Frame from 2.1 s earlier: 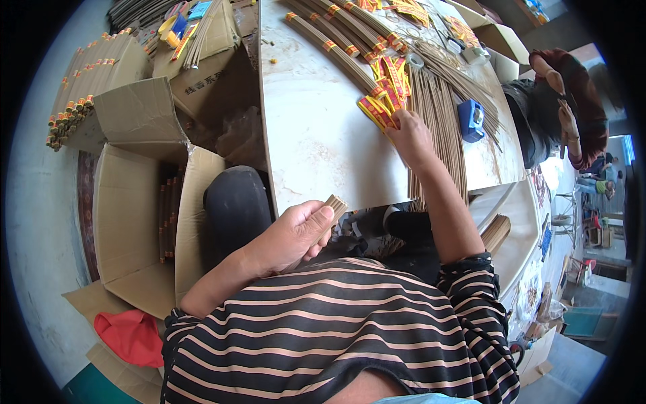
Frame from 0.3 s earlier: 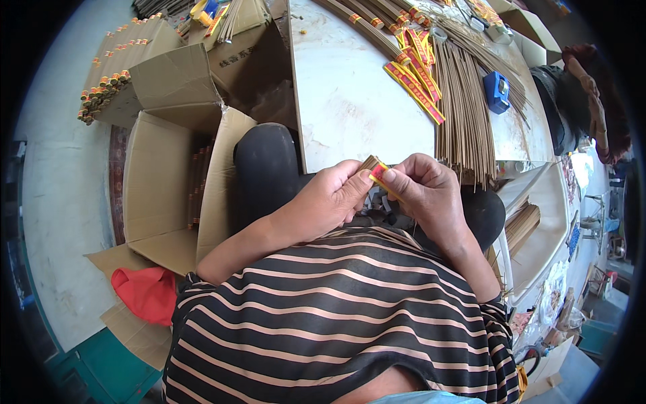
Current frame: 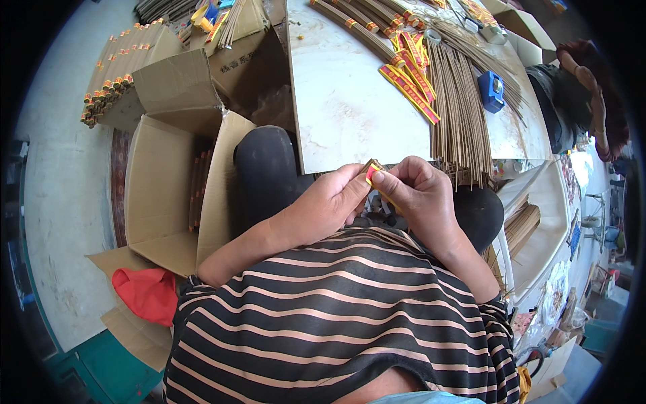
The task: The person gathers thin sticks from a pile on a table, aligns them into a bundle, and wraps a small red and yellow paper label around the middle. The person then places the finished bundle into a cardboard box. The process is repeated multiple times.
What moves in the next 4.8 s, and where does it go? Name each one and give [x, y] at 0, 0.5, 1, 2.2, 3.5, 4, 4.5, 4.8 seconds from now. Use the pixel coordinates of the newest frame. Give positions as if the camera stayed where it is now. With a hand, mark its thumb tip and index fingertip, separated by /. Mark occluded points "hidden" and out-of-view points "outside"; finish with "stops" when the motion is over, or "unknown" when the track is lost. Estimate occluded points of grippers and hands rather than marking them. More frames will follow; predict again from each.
bundle of thin brown sticks: [365, 170] [369, 166] [372, 165] [376, 166] [402, 189] [393, 191] [393, 186] [394, 185]
red and yellow paper label: [373, 174] [373, 172] [375, 173] [379, 175] [402, 195] [400, 191] stops
left hand: [370, 177]/[378, 180] [368, 173]/[378, 186] [368, 168]/[375, 194] [373, 172]/[381, 191] [400, 203]/[400, 167] [401, 199]/[373, 150] [400, 195]/[372, 149] [400, 193]/[375, 149]
right hand: [375, 176]/[385, 184] [376, 179]/[387, 185] [378, 183]/[387, 186] [381, 183]/[394, 185] [400, 211]/[391, 203] [401, 207]/[388, 188] [397, 204]/[407, 207] [398, 203]/[408, 210]

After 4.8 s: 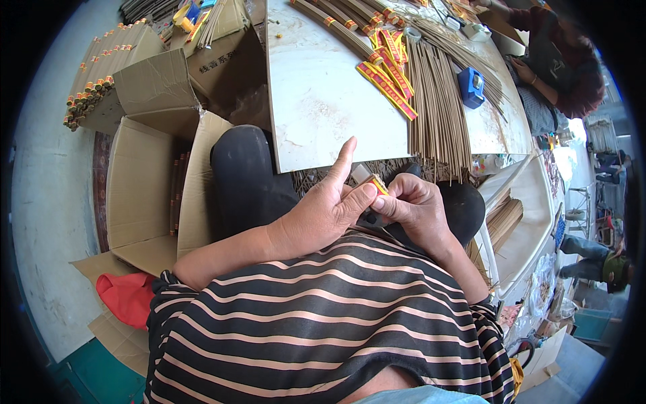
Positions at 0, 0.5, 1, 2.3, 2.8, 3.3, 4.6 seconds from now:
bundle of thin brown sticks: [369, 181] [369, 180] [367, 179] [370, 196] [370, 199] [368, 201] [350, 219]
left hand: [375, 188]/[350, 145] [372, 188]/[349, 143] [373, 186]/[349, 143] [384, 201]/[356, 149] [384, 204]/[354, 152] [385, 198]/[357, 158] [370, 182]/[375, 170]
right hand: [374, 199]/[385, 206] [375, 196]/[384, 204] [374, 196]/[384, 202] [389, 194]/[377, 201] [386, 196]/[374, 196] [386, 203]/[376, 192] [386, 215]/[382, 201]

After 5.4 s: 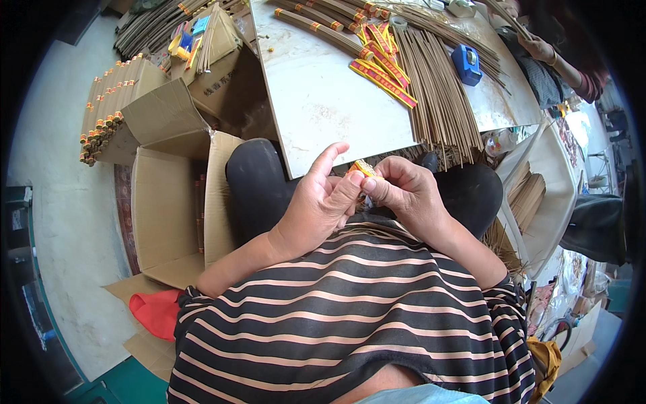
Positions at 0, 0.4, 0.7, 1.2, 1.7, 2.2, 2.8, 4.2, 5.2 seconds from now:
bundle of thin brown sticks: [357, 170] [352, 199] [345, 207] [344, 213] [353, 210] [381, 168] [375, 157] [375, 157] [349, 161]
red and yellow paper label: [361, 172] [364, 177] [366, 180] [376, 179] [379, 180] [382, 165] [376, 158] [376, 158] [361, 153]
piece of clear tape: hidden hidden hidden hidden hidden hidden hidden [473, 79] [386, 154]
left hand: [359, 175]/[356, 156] [354, 169]/[363, 177] [355, 166]/[371, 182] [363, 170]/[377, 186] [375, 177]/[382, 196] [380, 162]/[383, 182] [376, 151]/[381, 166] [374, 148]/[378, 167] [368, 157]/[372, 163]
right hand: [364, 184]/[372, 189] [368, 186]/[370, 188] [370, 187]/[373, 184] [373, 195]/[374, 171] [375, 199]/[388, 179] [383, 181]/[384, 163] [470, 70]/[476, 74] [475, 78]/[476, 84] [403, 167]/[406, 168]

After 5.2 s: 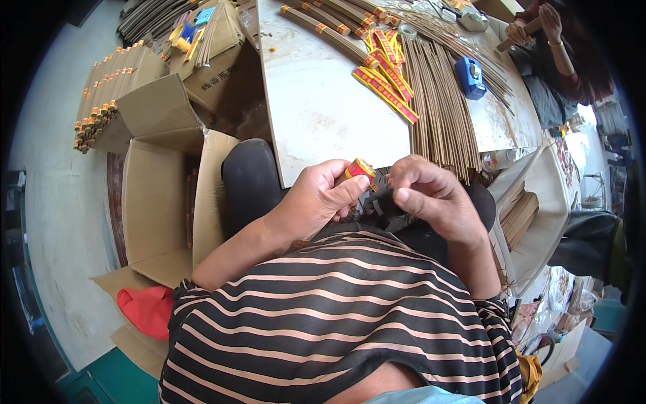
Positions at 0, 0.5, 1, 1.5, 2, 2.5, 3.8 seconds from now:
piece of clear tape: [385, 179] [362, 192] [364, 185] [368, 183] [362, 183] hidden hidden
left hand: [366, 178]/[368, 182] [364, 198]/[362, 187] [365, 200]/[360, 188] [363, 195]/[359, 183] [363, 198]/[361, 182] [361, 196]/[358, 180] [350, 178]/[360, 197]
right hand: [401, 195]/[404, 195] [362, 204]/[366, 201] [364, 195]/[369, 193] [369, 190]/[376, 189] [362, 193]/[366, 192] [360, 189]/[371, 190] [356, 194]/[374, 189]

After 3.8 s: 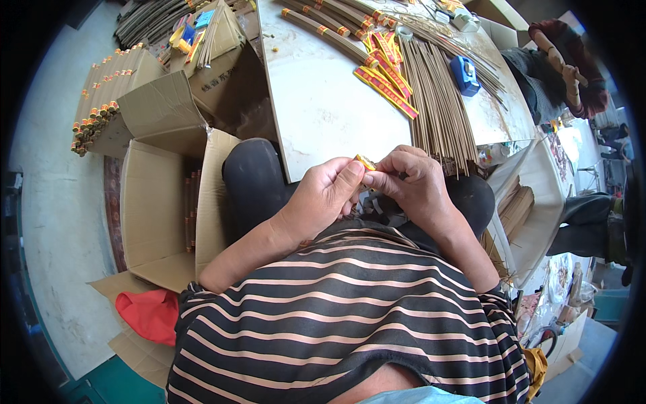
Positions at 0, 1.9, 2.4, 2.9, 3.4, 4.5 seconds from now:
bundle of thin brown sticks: [360, 167] [334, 210] [329, 224] [219, 73] [423, 87] [345, 127]
red and yellow paper label: [364, 166] [366, 175] [365, 192] hidden [366, 149] [402, 233]
left hand: [360, 164]/[368, 184] [353, 149]/[381, 146] [356, 159]/[380, 150] unknown
right hand: [365, 181]/[381, 177] [370, 188]/[361, 167] [371, 188]/[360, 171] [356, 225]/[340, 194] [376, 96]/[381, 95] [337, 169]/[345, 165]

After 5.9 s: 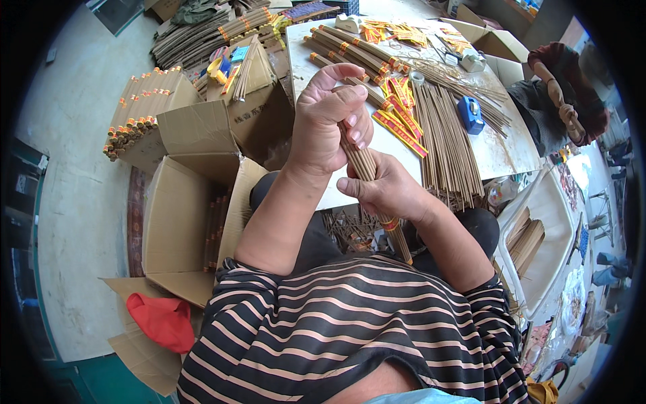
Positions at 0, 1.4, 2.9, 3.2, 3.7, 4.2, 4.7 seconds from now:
bundle of thin brown sticks: [365, 167] [365, 135] [359, 122] [357, 115] [362, 120] [380, 141] [345, 257]
red and yellow paper label: hidden [384, 221] [380, 220] [374, 203] [364, 179] hidden hidden
left hand: [360, 90]/[359, 73] [393, 65]/[383, 32] [383, 56]/[376, 44] [397, 46]/[371, 16] [395, 84]/[380, 90] [400, 156]/[385, 145] [393, 215]/[398, 228]
right hand: [339, 181]/[352, 178] [337, 136]/[340, 123] [334, 137]/[337, 138] [331, 133]/[333, 118] [334, 136]/[337, 118] [406, 155]/[409, 104] [393, 198]/[395, 202]

